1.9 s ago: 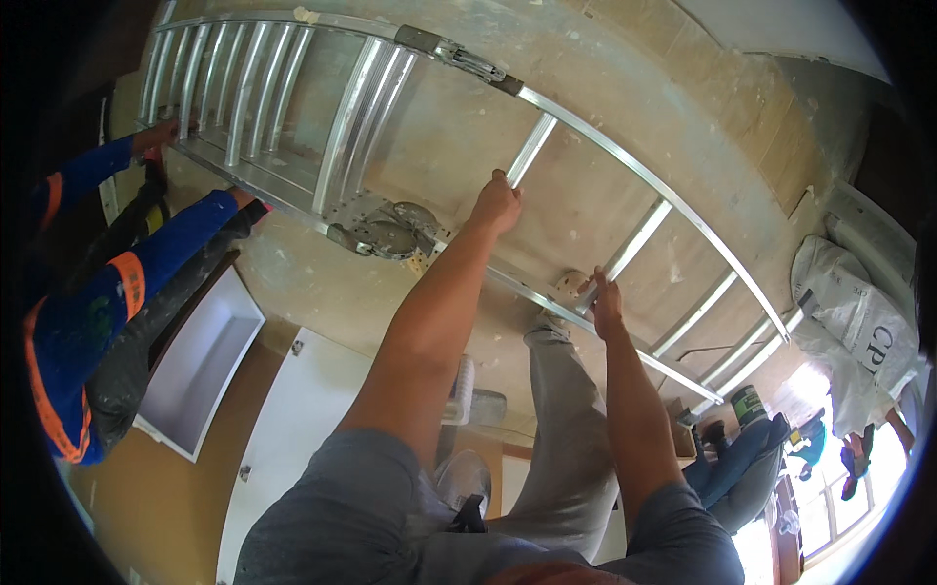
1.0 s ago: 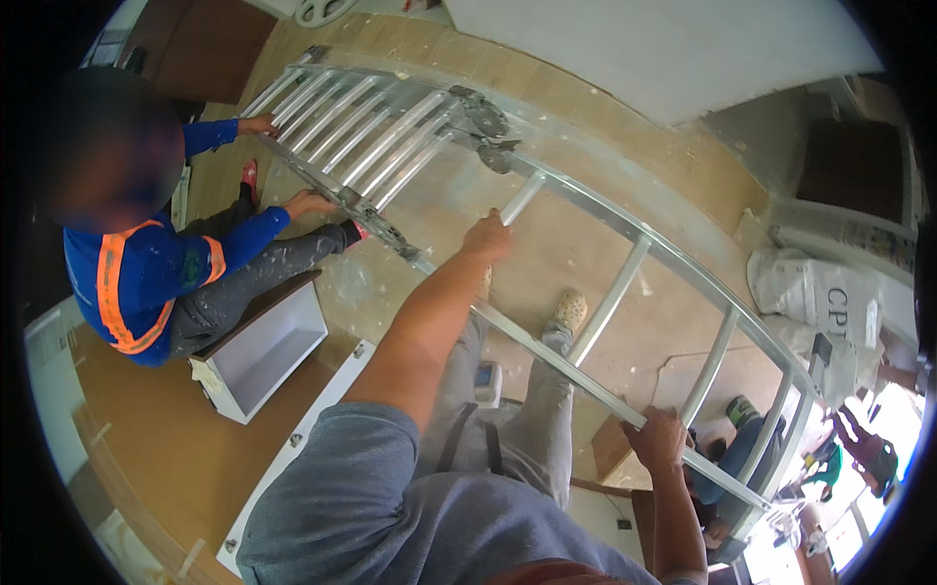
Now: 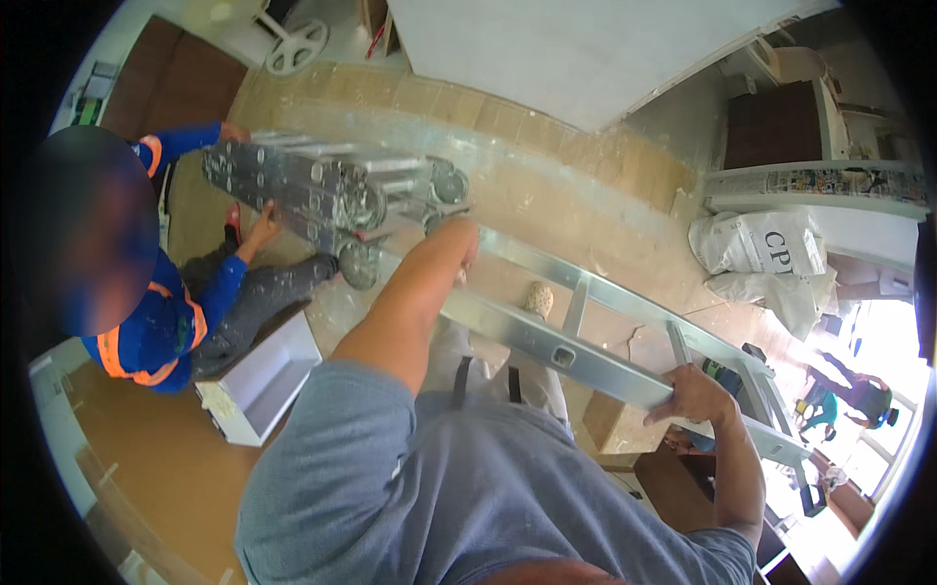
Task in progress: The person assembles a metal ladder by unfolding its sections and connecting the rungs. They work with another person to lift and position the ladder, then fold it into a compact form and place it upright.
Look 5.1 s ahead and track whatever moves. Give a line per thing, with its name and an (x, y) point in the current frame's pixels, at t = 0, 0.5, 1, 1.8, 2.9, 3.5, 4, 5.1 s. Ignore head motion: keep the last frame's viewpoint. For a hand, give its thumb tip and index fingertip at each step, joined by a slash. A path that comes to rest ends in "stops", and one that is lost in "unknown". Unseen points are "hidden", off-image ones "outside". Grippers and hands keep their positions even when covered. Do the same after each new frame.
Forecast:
aluminium folding ladder: (461, 256) (563, 281) (639, 325) (526, 279) (503, 354) (521, 311) (556, 283) (554, 274)
left hand: (465, 266)/(456, 263) (602, 355)/(640, 311) (580, 324)/(607, 306) (562, 325)/(598, 301) (539, 313)/(552, 312) (637, 291)/(613, 306) (645, 267)/(618, 276) (627, 272)/(611, 282)
right hand: (649, 422)/(668, 400) (675, 392)/(693, 382) (792, 451)/(807, 442) (828, 428)/(834, 426) (836, 494)/(841, 485) (856, 442)/(866, 438) (825, 399)/(826, 387) (810, 412)/(803, 417)

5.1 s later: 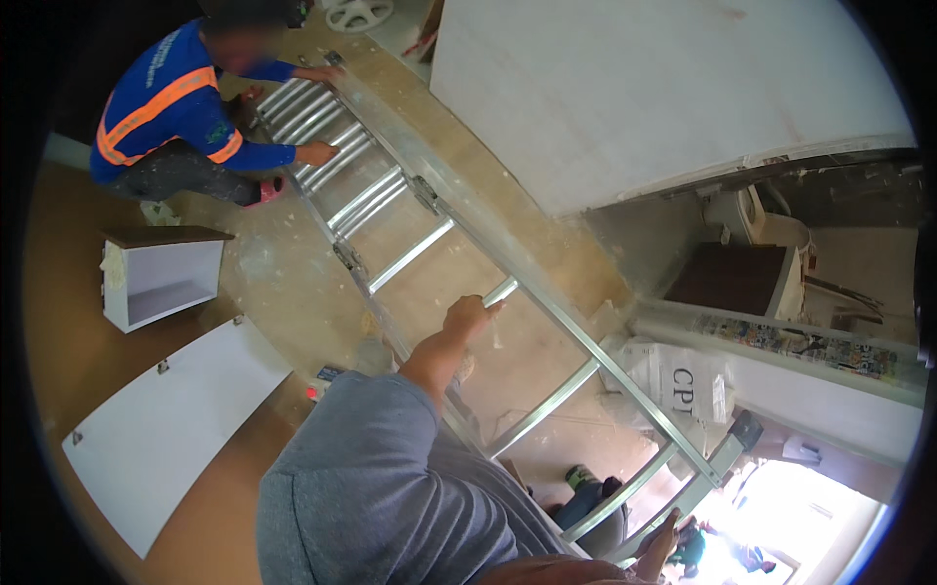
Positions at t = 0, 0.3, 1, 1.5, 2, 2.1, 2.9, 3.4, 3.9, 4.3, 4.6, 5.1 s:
aluminium folding ladder: (425, 271) (418, 265) (409, 257) (441, 313) (428, 383) (431, 395) (256, 433) (231, 196) (266, 104) (292, 122) (309, 140) (327, 162)
left hand: (503, 302)/(481, 311) (498, 298)/(478, 311) (483, 286)/(466, 298) (482, 498)/(531, 432) (474, 509)/(528, 438) (474, 506)/(527, 435) (377, 373)/(311, 329) (201, 124)/(188, 126) (195, 87)/(186, 98) (199, 83)/(180, 101) (266, 162)/(253, 175) (304, 199)/(292, 208)
right hand: (685, 505)/(671, 512) (690, 510)/(677, 518) (670, 501)/(662, 509) (678, 489)/(655, 506) (667, 547)/(668, 501) (639, 580)/(645, 525) unknown

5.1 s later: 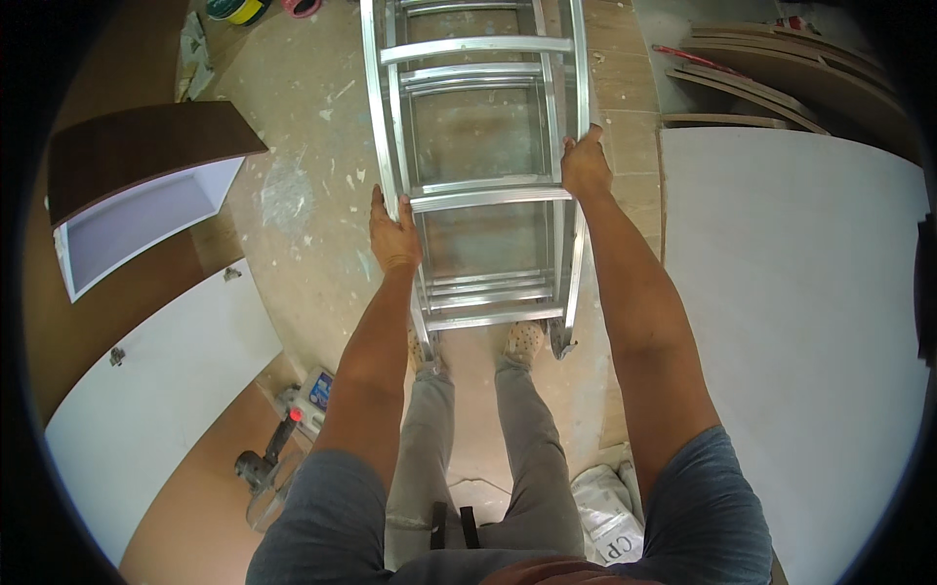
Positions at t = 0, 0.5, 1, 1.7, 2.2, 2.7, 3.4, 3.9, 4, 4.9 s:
aluminium folding ladder: (480, 154) (474, 152) (476, 224) (490, 222) (492, 232) (489, 215) (503, 90) (547, 218) (548, 242) (559, 272)
left hand: (406, 196)/(378, 189) (412, 192)/(390, 187) (392, 188)/(383, 184) (412, 313)/(429, 310) (425, 307)/(441, 310) (426, 307)/(441, 309) (362, 346)/(382, 344) (333, 408)/(339, 356) (299, 446)/(271, 368) (99, 150)/(218, 211)
right hand: (571, 141)/(592, 132) (553, 142)/(580, 129) (596, 245)/(595, 230) (593, 293)/(574, 293) (576, 303)/(565, 302) (572, 300)/(560, 299) (662, 349)/(629, 353) (633, 378)/(638, 356) (640, 381)/(642, 362) (577, 316)/(559, 271)

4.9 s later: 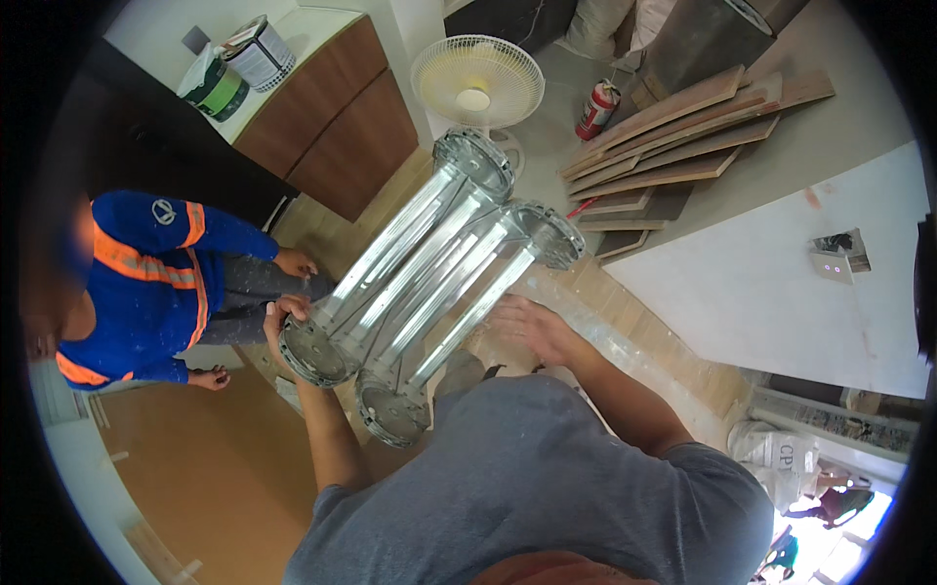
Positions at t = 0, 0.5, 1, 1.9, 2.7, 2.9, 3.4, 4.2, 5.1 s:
aluminium folding ladder: (427, 281) (411, 286) (479, 317) (766, 503) (807, 548) (794, 563) (794, 584) (783, 581) (781, 577)
left hand: (264, 310)/(295, 318) (263, 295)/(289, 312) (282, 224)/(300, 249) (883, 422)/(858, 455) unknown
right hand: (524, 294)/(504, 293) (483, 268)/(478, 263) (552, 392)/(560, 353) (762, 582)/(780, 564) outside outside unknown

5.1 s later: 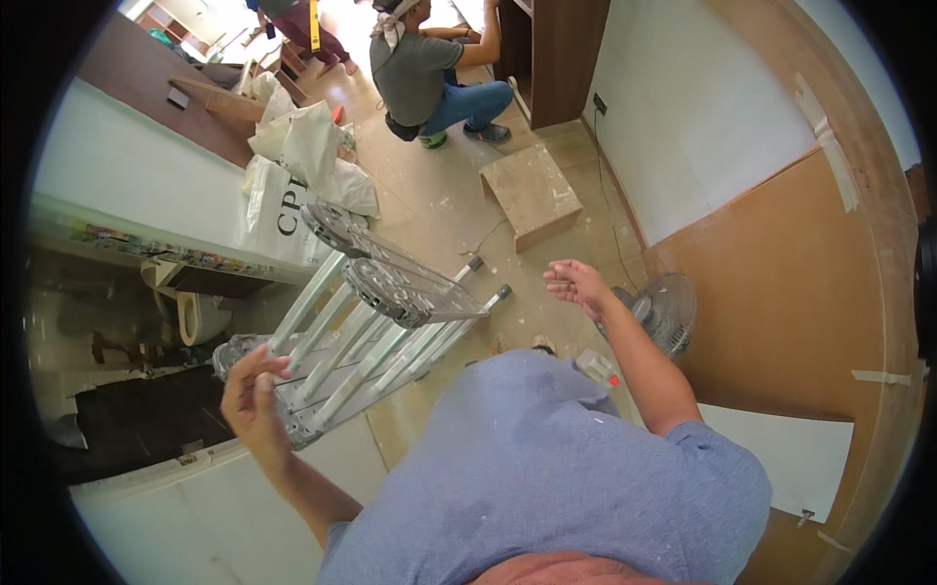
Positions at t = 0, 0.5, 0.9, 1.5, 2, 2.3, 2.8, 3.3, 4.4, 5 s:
aluminium folding ladder: (366, 329) (366, 329) (400, 315) (401, 324) (369, 322) stops
small wooden stool: (530, 195) (530, 195) (530, 195) (524, 200) (530, 197) (537, 194) (623, 324) (605, 513) (426, 511) (425, 511)
left hand: (263, 377)/(259, 351) (321, 264)/(291, 244) (340, 285)/(317, 295) (301, 367)/(295, 389) (269, 353)/(275, 347) (336, 346)/(326, 302) (495, 376)/(500, 361) (536, 477)/(560, 455) (401, 493)/(406, 500) (448, 514)/(450, 515)
right hand: (559, 266)/(553, 269) (595, 267)/(597, 270) (571, 216)/(572, 217) (558, 201)/(571, 198) (516, 205)/(524, 204) (557, 202)/(568, 202) (704, 365)/(698, 357) (689, 527)/(687, 513) (478, 512)/(484, 507) (523, 506)/(526, 498)

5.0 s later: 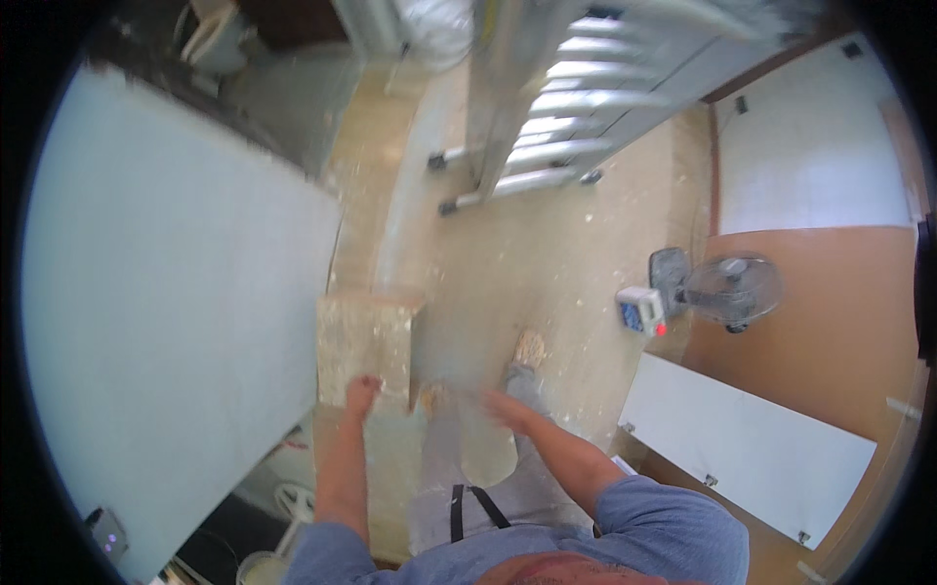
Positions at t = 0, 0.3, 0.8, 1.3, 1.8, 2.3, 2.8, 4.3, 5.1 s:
aluminium folding ladder: (571, 102) (571, 102) (571, 102) (495, 75) (510, 50) (683, 37) (724, 78) (770, 122) (769, 95)
left hand: (377, 379)/(378, 383) (427, 330)/(431, 329) outside outside unknown
right hand: (485, 400)/(483, 394) (648, 366)/(635, 357) (802, 102)/(775, 84) outside outside (851, 54)/(845, 60) (871, 130)/(864, 126) (871, 168)/(863, 154) (871, 158)/(858, 151)

